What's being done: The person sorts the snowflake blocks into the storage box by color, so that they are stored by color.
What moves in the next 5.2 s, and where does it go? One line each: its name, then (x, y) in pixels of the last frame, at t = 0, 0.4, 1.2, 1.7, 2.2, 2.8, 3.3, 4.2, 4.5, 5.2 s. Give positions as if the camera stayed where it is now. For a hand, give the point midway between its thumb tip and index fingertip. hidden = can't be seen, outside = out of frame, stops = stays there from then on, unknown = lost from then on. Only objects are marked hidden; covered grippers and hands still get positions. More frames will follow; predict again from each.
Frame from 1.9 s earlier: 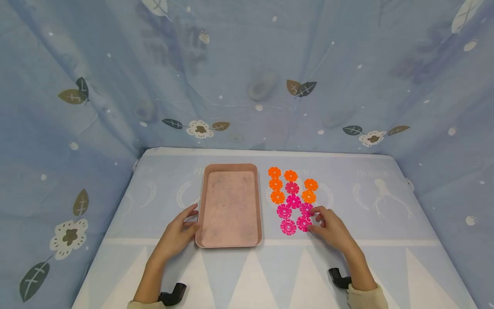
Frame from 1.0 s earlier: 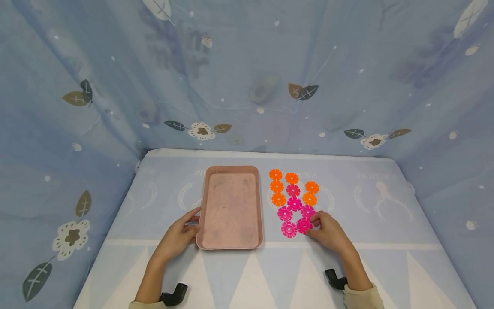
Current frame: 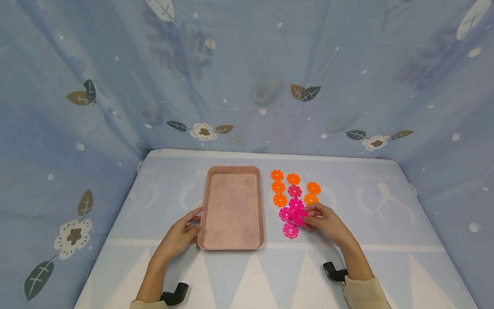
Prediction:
pink snowflake block: (300, 217) (284, 200) (236, 169) (219, 178) stops
right hand: (302, 216) (286, 197) (237, 168) (220, 176) (218, 178) (224, 175) (241, 172) (295, 195) (307, 202) (313, 213)

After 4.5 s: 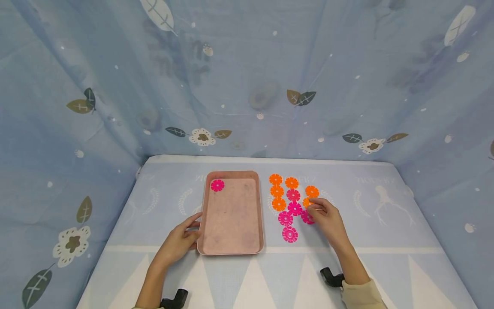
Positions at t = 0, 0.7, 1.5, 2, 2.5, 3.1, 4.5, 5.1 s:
pink snowflake block: (308, 217) (308, 217) (308, 216) (309, 218) (308, 216) (288, 196) (232, 184) (231, 186)
right hand: (306, 205) (311, 216) (310, 217) (310, 214) (310, 211) (291, 193) (233, 180) (237, 179)

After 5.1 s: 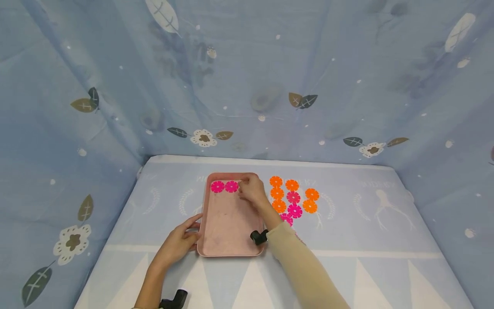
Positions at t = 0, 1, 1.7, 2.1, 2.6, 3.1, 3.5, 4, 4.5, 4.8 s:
pink snowflake block: (290, 236) (290, 236) (290, 236) (290, 236) (290, 236) (290, 235) (291, 235) (291, 236) (281, 220) (270, 202)
right hand: (237, 180) (276, 198) (291, 224) (291, 231) (290, 237) (291, 237) (290, 236) (291, 233) (282, 216) (272, 199)

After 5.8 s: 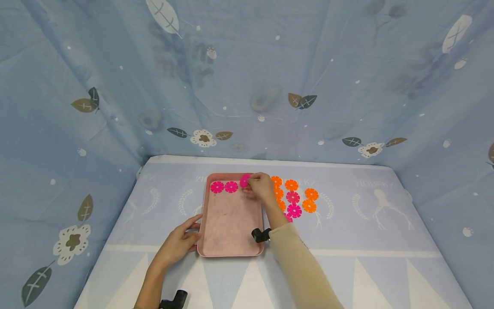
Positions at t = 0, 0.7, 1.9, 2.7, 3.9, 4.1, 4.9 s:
pink snowflake block: (289, 218) (289, 218) (289, 218) (285, 220) (286, 220) (287, 220) (283, 210)
right hand: (246, 178) (248, 179) (285, 197) (286, 216) (287, 219) (288, 217) (285, 206)

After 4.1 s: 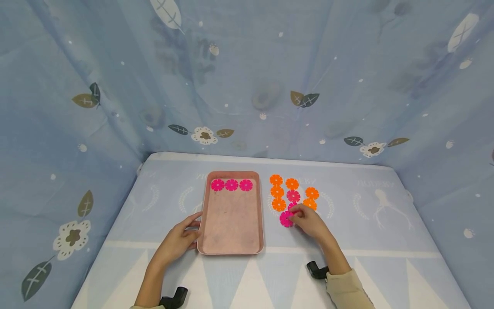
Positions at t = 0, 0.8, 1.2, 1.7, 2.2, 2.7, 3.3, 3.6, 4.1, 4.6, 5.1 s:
pink snowflake block: (287, 219) (283, 209) (267, 195) (237, 181) (218, 193) (217, 198) stops
right hand: (288, 216) (285, 205) (269, 191) (238, 178) (221, 189) (219, 194) (228, 190) (246, 188) (271, 196) (290, 203) (297, 209)

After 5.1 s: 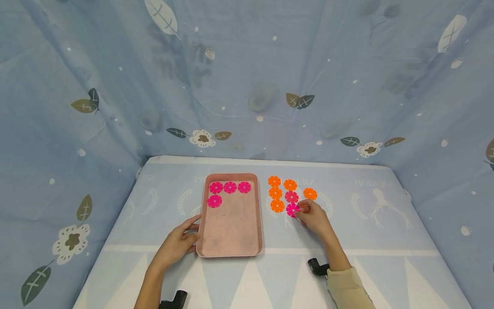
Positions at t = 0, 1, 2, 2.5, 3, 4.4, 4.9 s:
pink snowflake block: (293, 210) (294, 209) (290, 206) (271, 192) (243, 184) (228, 200) (228, 200)
right hand: (295, 209) (296, 211) (293, 202) (274, 189) (246, 182) (232, 195) (244, 191)

